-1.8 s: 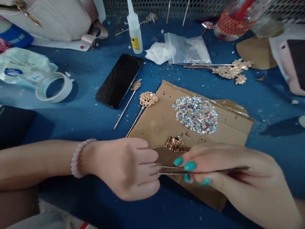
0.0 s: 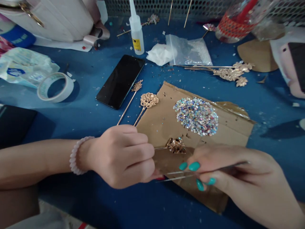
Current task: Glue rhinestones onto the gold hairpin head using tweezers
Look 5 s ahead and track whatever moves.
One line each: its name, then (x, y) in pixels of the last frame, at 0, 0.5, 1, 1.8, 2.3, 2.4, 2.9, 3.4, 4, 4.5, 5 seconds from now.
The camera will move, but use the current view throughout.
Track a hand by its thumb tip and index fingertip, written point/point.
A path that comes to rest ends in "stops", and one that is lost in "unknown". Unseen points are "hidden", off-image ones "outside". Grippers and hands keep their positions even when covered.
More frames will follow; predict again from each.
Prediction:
metal tweezers: (204, 171) (203, 165) (248, 94) (238, 101) (238, 102) (238, 103) (237, 102) (238, 105) (243, 104) (242, 105) (243, 107)
brown cardboard sheet: (191, 144) (191, 144) (191, 144) (191, 144) (191, 144) (191, 144) (194, 153) (194, 158) stops
left hand: (156, 170)/(143, 163) (156, 161)/(154, 160) (154, 130)/(159, 130) (147, 115)/(153, 116) (145, 110)/(152, 111) (145, 112)/(152, 112) (145, 117)/(154, 119) (150, 128)/(157, 131) stops
right hand: (188, 173)/(196, 168) (190, 165)/(194, 163) (231, 94)/(239, 90) (225, 101)/(228, 98) (223, 102)/(226, 99) (224, 102)/(227, 99) (223, 103)/(225, 100) (223, 103)/(219, 103) (229, 101)/(223, 102) (228, 102)/(223, 102) (225, 104)/(221, 106)

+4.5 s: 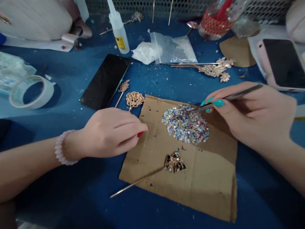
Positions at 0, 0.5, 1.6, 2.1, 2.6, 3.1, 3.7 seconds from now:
metal tweezers: (224, 100) (225, 102) (228, 110) (219, 106) (220, 107) (234, 108) (233, 112)
left hand: (138, 130)/(145, 130) (138, 130)/(145, 130) (139, 139)/(147, 141) stops
right hand: (212, 98)/(208, 98) (209, 100)/(205, 102) (210, 112)/(205, 114) (204, 106)/(197, 110) (203, 105)/(198, 110) (214, 108)/(209, 111) (211, 111)/(206, 115)

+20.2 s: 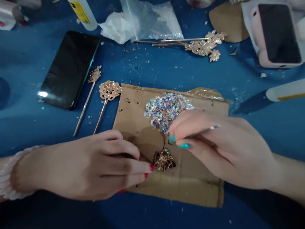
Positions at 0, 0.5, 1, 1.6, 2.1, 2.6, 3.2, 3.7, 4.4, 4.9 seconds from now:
metal tweezers: (195, 134) (254, 152) (242, 160) (245, 139) (245, 129) outside (258, 97) (251, 126) (240, 112) (234, 105)
brown cardboard sheet: (169, 145) (169, 145) (169, 145) (171, 157) (175, 143) (189, 125) (178, 111) (178, 149) (171, 132) (173, 119)
gold hairpin with ornate head: (161, 161) (156, 163) (156, 163) (159, 157) (161, 144) (168, 137) (162, 120) (163, 150) (160, 138) (163, 128)
right hand: (175, 134)/(177, 147) (238, 153)/(225, 155) (219, 166)/(215, 129) (217, 136)/(220, 138) (222, 124)/(214, 121) (255, 108)/outside (230, 95)/(223, 97) (216, 126)/(228, 132) (217, 114)/(225, 122) (217, 110)/(219, 113)

